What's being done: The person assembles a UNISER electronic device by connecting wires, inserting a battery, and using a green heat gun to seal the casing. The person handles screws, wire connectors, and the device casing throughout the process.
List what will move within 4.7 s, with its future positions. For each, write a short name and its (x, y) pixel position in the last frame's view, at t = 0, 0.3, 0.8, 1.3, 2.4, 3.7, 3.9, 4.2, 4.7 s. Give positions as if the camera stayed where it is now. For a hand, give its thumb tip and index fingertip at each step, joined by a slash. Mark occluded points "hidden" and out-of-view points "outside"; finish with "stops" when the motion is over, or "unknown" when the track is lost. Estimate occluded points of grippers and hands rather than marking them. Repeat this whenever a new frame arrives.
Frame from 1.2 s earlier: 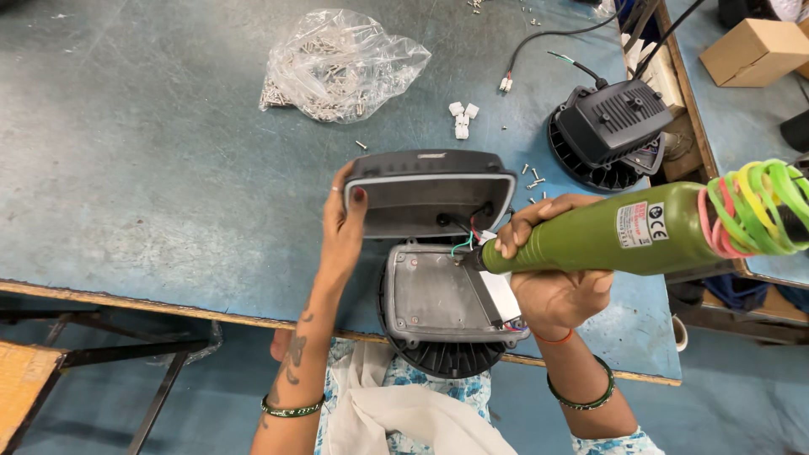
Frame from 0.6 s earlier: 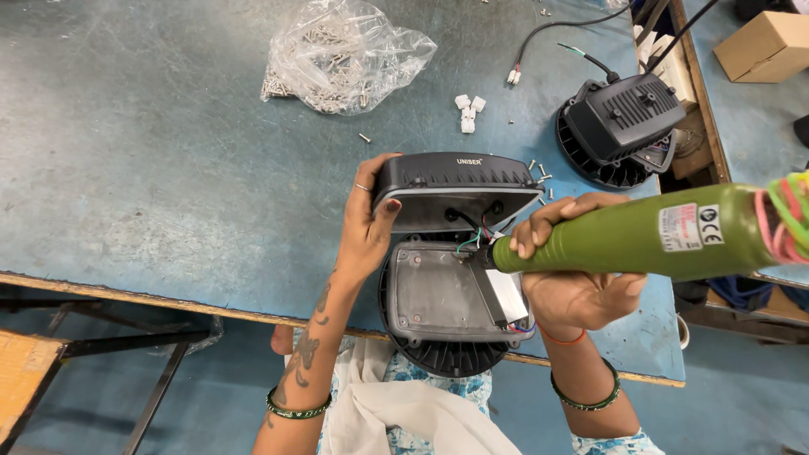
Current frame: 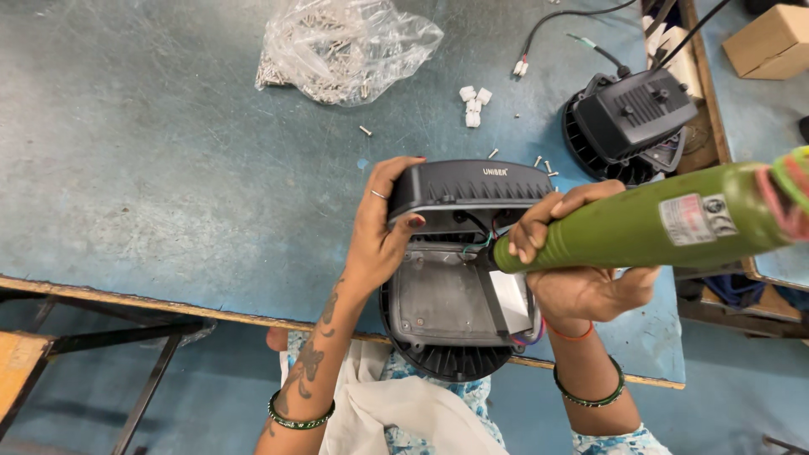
green electric screwdriver: (645, 225) (765, 269) (732, 265) (732, 265) (732, 265) (732, 265) (732, 265) (732, 265) outside
black UNISER casing cover: (470, 196) (475, 197) (478, 196) (471, 190) (479, 243) (472, 236) (465, 216) (457, 224) (452, 222)
white LED driver module with wires: (506, 301) (506, 301) (506, 294) (489, 304) (456, 303) (456, 301) (465, 289) stops
left hand: (425, 209)/(413, 163) (427, 207)/(418, 157) (414, 199)/(411, 147) (396, 201)/(383, 157) (406, 294)/(385, 259) (454, 304)/(455, 262) (457, 301)/(468, 243) (457, 302)/(466, 250) (448, 305)/(470, 264)
right hand: (667, 274)/(569, 220) (775, 304)/(671, 208) (552, 305)/(511, 291) (503, 318)/(476, 285) (486, 311)/(480, 301) (501, 299)/(478, 276) (501, 292)/(492, 269) (654, 294)/(639, 287) outside

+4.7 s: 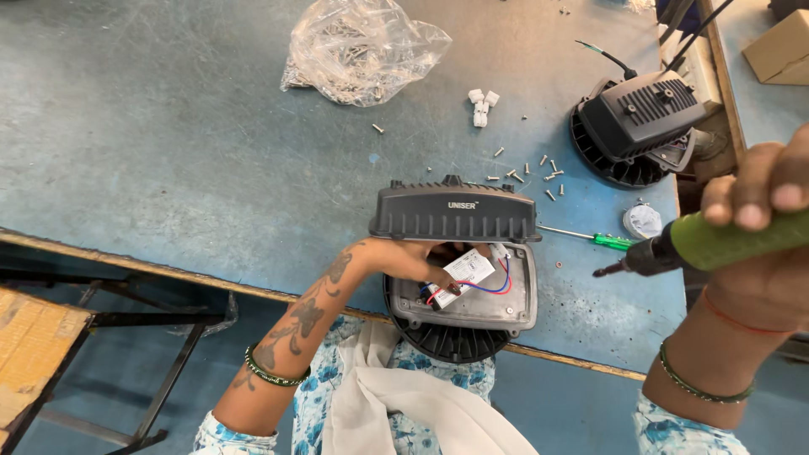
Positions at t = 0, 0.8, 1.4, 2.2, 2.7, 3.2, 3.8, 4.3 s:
green electric screwdriver: (740, 238) (729, 244) outside (654, 283) (534, 286) (491, 271) (472, 263) (493, 265)
black UNISER casing cover: (455, 214) (449, 218) (447, 211) (458, 206) (465, 204) stops
white LED driver module with wires: (460, 276) (460, 279) (457, 275) (465, 272) (470, 276) (474, 271) stops
left hand: (449, 292)/(472, 255) (449, 291)/(460, 270) (448, 289)/(471, 253) (456, 288)/(458, 258) (460, 289)/(492, 253) (467, 284)/(496, 253) (469, 285)/(497, 254) (472, 279)/(497, 250)
right hand: outside/(779, 155) outside/(719, 214) (730, 249)/(744, 163) (755, 317)/(671, 210) (687, 342)/(556, 257) (665, 321)/(545, 243) (622, 320)/(538, 239) (657, 320)/(549, 238)

